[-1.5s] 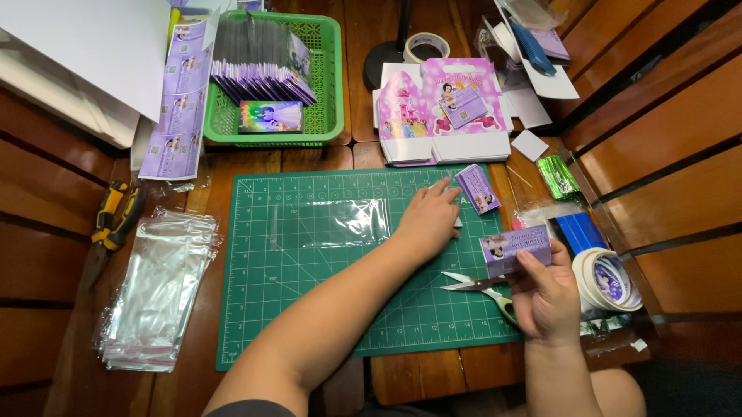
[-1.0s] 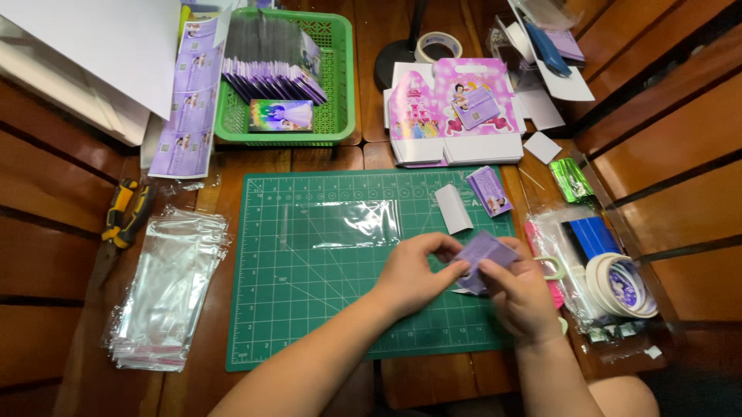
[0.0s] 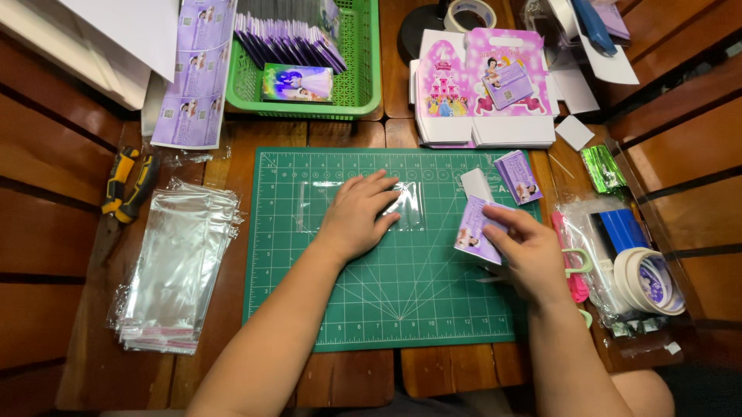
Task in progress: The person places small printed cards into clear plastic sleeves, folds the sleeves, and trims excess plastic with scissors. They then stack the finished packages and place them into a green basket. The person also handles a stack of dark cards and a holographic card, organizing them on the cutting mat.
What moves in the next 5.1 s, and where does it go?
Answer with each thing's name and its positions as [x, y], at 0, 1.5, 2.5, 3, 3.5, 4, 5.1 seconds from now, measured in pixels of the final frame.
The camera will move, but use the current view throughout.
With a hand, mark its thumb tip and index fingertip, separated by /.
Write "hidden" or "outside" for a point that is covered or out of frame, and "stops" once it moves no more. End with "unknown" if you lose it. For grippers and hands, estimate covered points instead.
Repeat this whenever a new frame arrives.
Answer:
purple printed header card: [482, 229] [424, 205] [424, 206] [423, 206] [425, 205] [419, 192] [399, 196]
clear plastic sleeve: [359, 206] [360, 207] [360, 207] [360, 208] [359, 207] [356, 195] [327, 216]
left hand: [399, 217]/[399, 196] [393, 213]/[395, 204] [392, 213]/[394, 205] [399, 216]/[396, 204] [406, 227]/[401, 183] [367, 225]/[365, 217] [394, 217]/[387, 186]
right hand: [477, 233]/[482, 211] [419, 205]/[414, 187] [420, 206]/[414, 188] [419, 206]/[413, 189] [420, 207]/[420, 194] [441, 193]/[436, 184] [402, 214]/[407, 193]

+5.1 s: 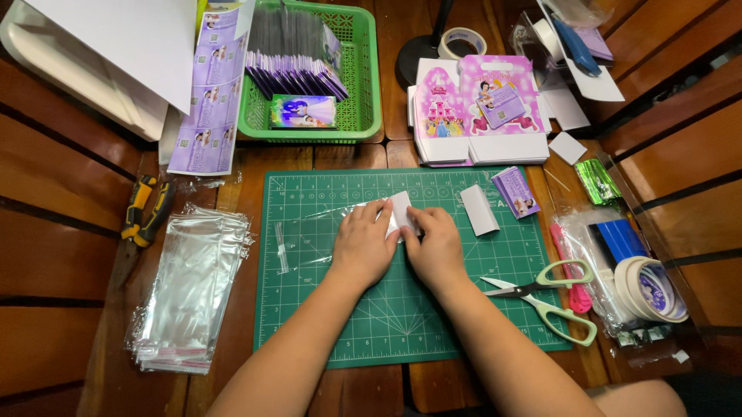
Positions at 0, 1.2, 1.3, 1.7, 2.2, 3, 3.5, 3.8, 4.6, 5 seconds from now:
purple printed header card: [401, 213] [402, 218] [404, 218] [402, 217] [399, 218] [394, 221] [385, 220] stops
left hand: [397, 233]/[389, 204] [394, 226]/[390, 204] [394, 221]/[391, 204] [397, 232]/[392, 207] [402, 239]/[393, 207] [395, 235]/[392, 218] [373, 227]/[372, 219] [373, 229]/[365, 226] [372, 229]/[366, 225] [386, 239]/[378, 215]
right hand: [405, 230]/[408, 209] [496, 215]/[501, 208] [503, 216]/[508, 210] [436, 221]/[438, 210] [415, 208]/[411, 195] [402, 222]/[396, 205] [393, 225]/[382, 213] [390, 227]/[381, 214] stops

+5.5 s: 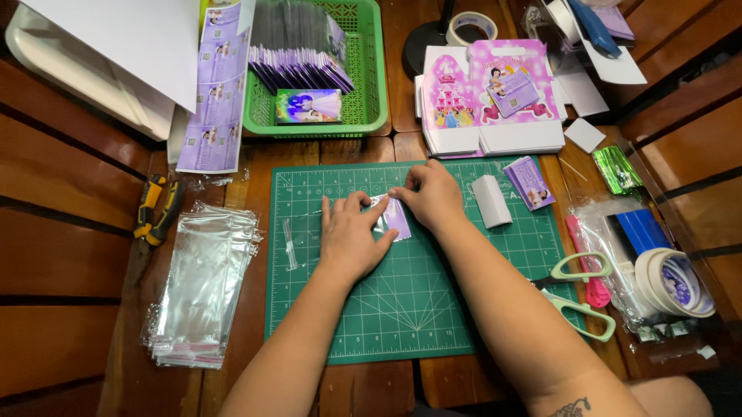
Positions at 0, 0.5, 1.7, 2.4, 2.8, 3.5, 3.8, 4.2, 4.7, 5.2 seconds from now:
purple printed header card: [395, 217] [395, 216] [395, 220] [393, 212] [397, 202] [385, 290] [393, 294] [390, 296] [388, 291] [385, 285]
clear plastic sleeve: [336, 232] [336, 231] [340, 233] [339, 229] [342, 224] [378, 240] [390, 242] [388, 245] [386, 243] [384, 233]
holographic photo card with black back: [308, 107] [308, 107] [308, 107] [308, 107] [308, 107] [308, 107] [308, 107] [302, 104] [300, 85] [420, 130]
left hand: [393, 234]/[387, 202] [393, 232]/[386, 200] [401, 193]/[375, 192] [398, 186]/[375, 191] [383, 198]/[370, 216] [373, 187]/[380, 187] [391, 198]/[394, 193] [393, 207]/[395, 190] [394, 207]/[395, 197] [385, 201]/[381, 188]
right hand: [392, 193]/[411, 192] [410, 246]/[425, 217] [389, 206]/[421, 200] [387, 231]/[410, 194] [394, 227]/[402, 210] [382, 318]/[387, 292] [367, 133]/[371, 128] [328, 120]/[323, 106] [321, 74]/[326, 83] [448, 114]/[454, 104]

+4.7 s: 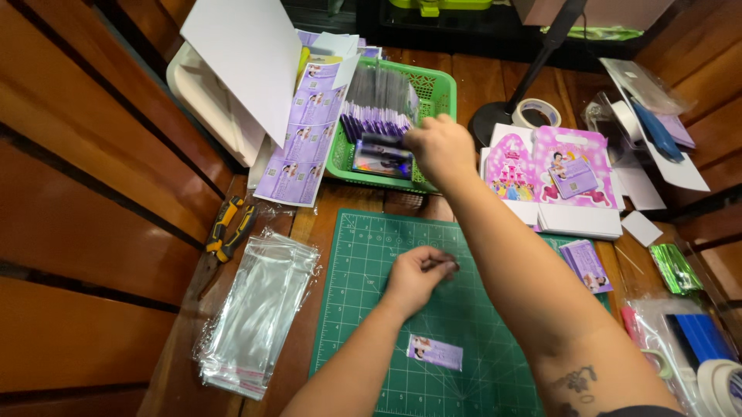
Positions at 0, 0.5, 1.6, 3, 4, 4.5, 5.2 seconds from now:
purple printed header card: [435, 352] [432, 345] [440, 341] [442, 337] [447, 335] stops
clear plastic sleeve: [438, 301] [438, 292] [444, 289] [449, 285] stops
holographic photo card with black back: [386, 144] [494, 202] [472, 218] [452, 279] [454, 280] [453, 285] [452, 286]
left hand: [452, 267]/[453, 258] [444, 261]/[440, 247] [450, 265]/[442, 254] [452, 279]/[453, 271] [458, 273]/[455, 272] [462, 277]/[457, 275] [458, 272]/[457, 268]
right hand: [406, 137]/[407, 145] [521, 192]/[527, 183] [495, 221]/[515, 194] [464, 250]/[464, 244] [456, 253]/[457, 242] [454, 258]/[454, 247] [455, 258]/[457, 248]

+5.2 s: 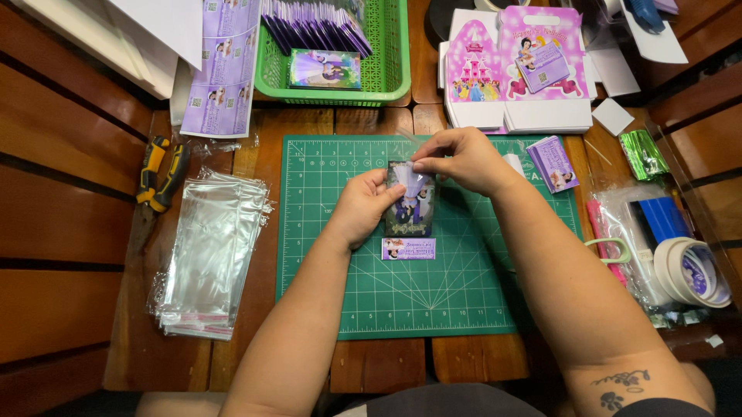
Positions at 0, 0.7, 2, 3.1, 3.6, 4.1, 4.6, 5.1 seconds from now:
purple printed header card: [408, 248] [409, 250] [407, 248] [411, 238] [411, 244] [412, 241] [415, 230] [418, 241]
clear plastic sleeve: [409, 198] [410, 199] [410, 198] [402, 183] [407, 187] [407, 189] [402, 174] [389, 166]
holographic photo card with black back: [409, 199] [410, 200] [410, 199] [403, 190] [407, 195] [407, 193] [404, 182] [396, 167]
left hand: [414, 183]/[413, 180] [410, 184]/[411, 179] [411, 184]/[410, 178] [394, 169]/[397, 169] [398, 173]/[401, 171] [397, 170]/[401, 170] [388, 164]/[392, 164] [380, 162]/[391, 166]
right hand: [413, 170]/[414, 159] [414, 169]/[416, 160] [416, 165]/[417, 157] [408, 230]/[409, 181] [424, 156]/[422, 147] [422, 151]/[421, 147] [407, 174]/[413, 162] [398, 187]/[400, 177]

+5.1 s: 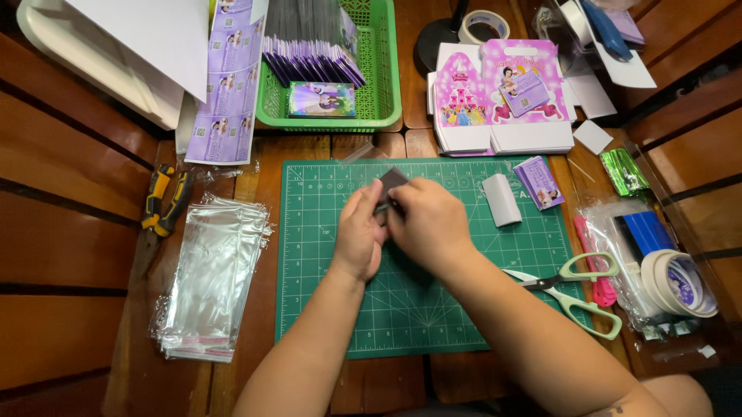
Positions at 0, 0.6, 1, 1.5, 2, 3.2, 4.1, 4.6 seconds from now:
purple printed header card: [413, 260] [416, 272] [405, 285] [404, 289] [397, 294] [410, 283] [396, 263] [398, 262]
clear plastic sleeve: [383, 189] [402, 223] [395, 235] [396, 238] [393, 241] [395, 231] [383, 210] [384, 209]
holographic photo card with black back: [390, 190] [403, 226] [395, 239] [396, 241] [393, 247] [397, 237] [385, 217] [386, 215]
left hand: [374, 186]/[385, 189] [387, 205]/[385, 195] [382, 206]/[382, 172] [385, 207]/[387, 182] [389, 209]/[390, 179] [376, 203]/[374, 171] [368, 189]/[371, 177] [366, 190]/[370, 177]
right hand: [392, 208]/[393, 199] [413, 217]/[417, 173] [407, 200]/[412, 174] [385, 183]/[387, 182] [387, 178]/[392, 176] [466, 203]/[466, 188] [407, 257]/[406, 232] [410, 251]/[411, 229]

